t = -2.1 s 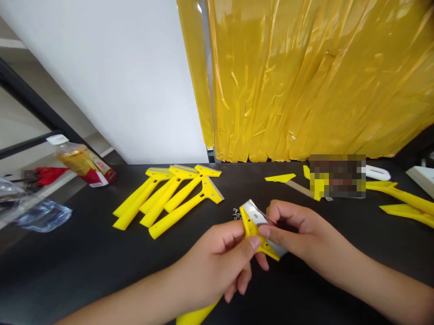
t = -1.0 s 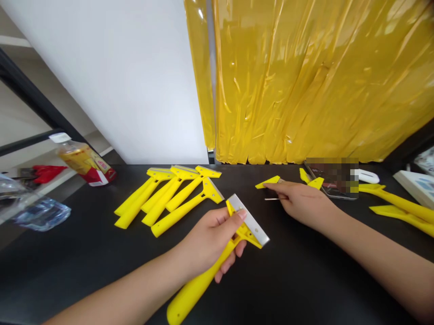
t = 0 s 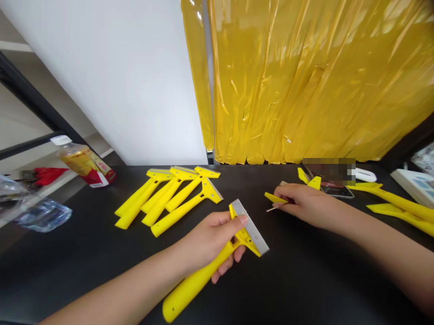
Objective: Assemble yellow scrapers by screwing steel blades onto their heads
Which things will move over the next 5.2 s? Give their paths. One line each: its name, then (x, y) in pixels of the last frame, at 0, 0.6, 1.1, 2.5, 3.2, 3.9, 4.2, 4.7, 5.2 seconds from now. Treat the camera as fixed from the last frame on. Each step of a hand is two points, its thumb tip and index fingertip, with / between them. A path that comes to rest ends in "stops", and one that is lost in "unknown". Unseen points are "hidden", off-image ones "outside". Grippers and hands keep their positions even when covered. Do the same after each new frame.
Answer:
yellow scraper handle: (209, 270) (219, 282) (217, 277) (214, 246) (209, 238) (208, 240) (209, 242) (211, 247) (222, 256)
steel scraper blade: (251, 227) (262, 240) (256, 220) (237, 192) (226, 185) (227, 186) (228, 187) (232, 190) (247, 202)
yellow blade cover plate: (275, 198) (263, 232) (253, 227) (236, 200) (224, 192) (225, 193) (226, 194) (229, 197) (246, 211)
thin screwdriver with dark red handle: (278, 207) (285, 221) (279, 222) (282, 201) (278, 185) (274, 206) (265, 211) (262, 213) (280, 208)
left hand: (252, 215)/(251, 243) (255, 222)/(260, 249) (259, 235)/(251, 238) (236, 199)/(244, 222) (226, 192)/(230, 210) (227, 194)/(231, 210) (230, 195)/(233, 211) (232, 198)/(236, 217) (244, 209)/(250, 237)
right hand: (272, 202)/(283, 208) (256, 219)/(259, 224) (254, 220)/(258, 234) (263, 203)/(265, 213) (277, 187)/(276, 184) (273, 203)/(272, 206) (267, 213)/(251, 210) (261, 216)/(257, 219) (265, 210)/(265, 221)

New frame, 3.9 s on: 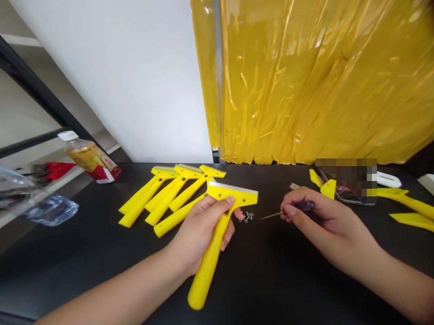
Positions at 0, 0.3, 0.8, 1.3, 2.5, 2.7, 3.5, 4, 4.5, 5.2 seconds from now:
yellow scraper handle: (214, 246) (214, 248) (216, 253) (229, 266) (221, 260) (215, 254) stops
steel scraper blade: (234, 187) (235, 188) (240, 192) (258, 206) (249, 199) (239, 189) (241, 192) stops
yellow blade cover plate: (233, 195) (234, 196) (238, 200) (255, 217) (248, 209) (238, 198) (239, 201) stops
thin screwdriver with dark red handle: (286, 211) (275, 215) (271, 216) (294, 215) (295, 206) (312, 200) (280, 224) (292, 226) (303, 224) (301, 218)
left hand: (234, 196)/(238, 214) (237, 197)/(241, 215) (239, 200)/(244, 221) (255, 214)/(260, 246) (246, 208)/(252, 235) (238, 201)/(241, 227) (240, 202)/(237, 227) stops
right hand: (285, 208)/(283, 211) (277, 218)/(260, 213) (270, 219)/(265, 223) (278, 216)/(276, 227) (285, 207)/(283, 224) (292, 203)/(283, 209) (274, 228)/(269, 229) (282, 229)/(279, 232) (284, 227)/(284, 232) (288, 220)/(287, 225)

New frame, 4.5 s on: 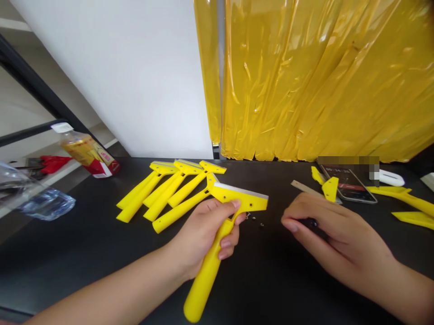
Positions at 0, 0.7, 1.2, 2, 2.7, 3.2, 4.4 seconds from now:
yellow scraper handle: (214, 255) (214, 253) (215, 258) (207, 276) (216, 206) stops
steel scraper blade: (241, 190) (240, 190) (244, 198) (243, 196) (230, 182) stops
yellow blade cover plate: (240, 199) (239, 198) (242, 206) (241, 204) (227, 190) stops
thin screwdriver with dark red handle: (307, 222) (305, 215) (315, 229) (298, 224) (285, 221) (285, 223) (278, 216)
left hand: (241, 199)/(240, 224) (241, 199)/(239, 221) (247, 206)/(240, 227) (245, 208)/(237, 231) (233, 197)/(213, 225) (232, 198)/(213, 225) (232, 200)/(227, 220)
right hand: (287, 224)/(287, 230) (291, 217)/(290, 223) (318, 243)/(307, 232) unknown

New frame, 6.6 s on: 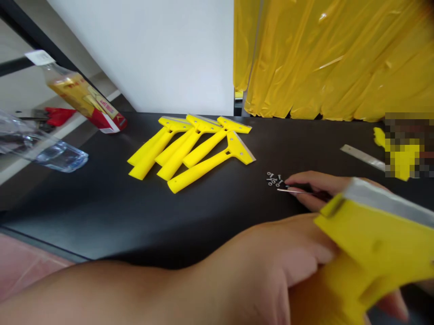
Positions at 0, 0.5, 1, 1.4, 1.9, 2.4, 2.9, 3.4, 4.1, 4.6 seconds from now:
yellow scraper handle: (332, 293) (247, 200) (336, 288) (276, 247) (286, 240) (276, 240) (332, 275) (274, 240) (288, 254) (279, 245)
steel scraper blade: (393, 200) (260, 113) outside (365, 201) (364, 204) (350, 189) (351, 188) (368, 196) (411, 231) (385, 209)
yellow blade cover plate: (383, 237) (259, 127) (420, 264) (350, 214) (350, 215) (344, 208) (363, 216) (352, 207) (388, 240) (365, 221)
thin screwdriver with dark red handle: hidden (302, 200) (390, 171) outside (421, 171) (418, 179) (422, 171) (427, 163) (392, 170) outside
left hand: (275, 175)/(293, 183) (265, 139)/(268, 140) (424, 259)/(370, 277) (346, 213)/(324, 240) (337, 199)/(316, 200) (339, 200)/(322, 186) (339, 209)/(334, 207) (345, 214)/(323, 214) (363, 237)/(340, 244) (352, 222)/(326, 235)

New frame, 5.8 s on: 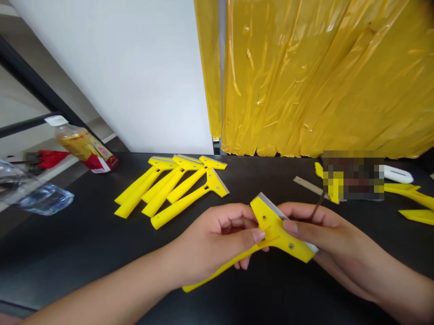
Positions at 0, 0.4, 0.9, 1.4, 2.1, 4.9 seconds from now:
yellow scraper handle: (234, 262) (229, 255) (214, 221) (215, 227) (215, 227) (210, 261)
steel scraper blade: (286, 219) (270, 202) (238, 167) (242, 172) (243, 173) (251, 190)
yellow blade cover plate: (281, 231) (271, 218) (236, 176) (240, 181) (241, 181) (247, 198)
thin screwdriver with dark red handle: (316, 208) (303, 194) (294, 188) (285, 188) (280, 191) (298, 220)
left hand: (272, 231)/(266, 237) (266, 221)/(263, 219) (234, 182)/(228, 186) (236, 186)/(231, 191) (238, 187)/(232, 192) (249, 209)/(241, 210)
right hand: (279, 222)/(262, 218) (275, 206)/(268, 211) (287, 189)/(289, 185) (284, 181)/(283, 187) (279, 184)/(277, 189) (299, 236)/(298, 221)

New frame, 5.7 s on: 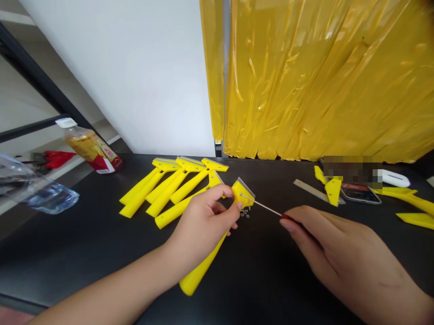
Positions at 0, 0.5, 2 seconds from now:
thin screwdriver with dark red handle: (285, 217) (285, 216) (278, 211)
right hand: (288, 222)/(286, 221) (284, 222)/(284, 220) (279, 210)/(282, 232)

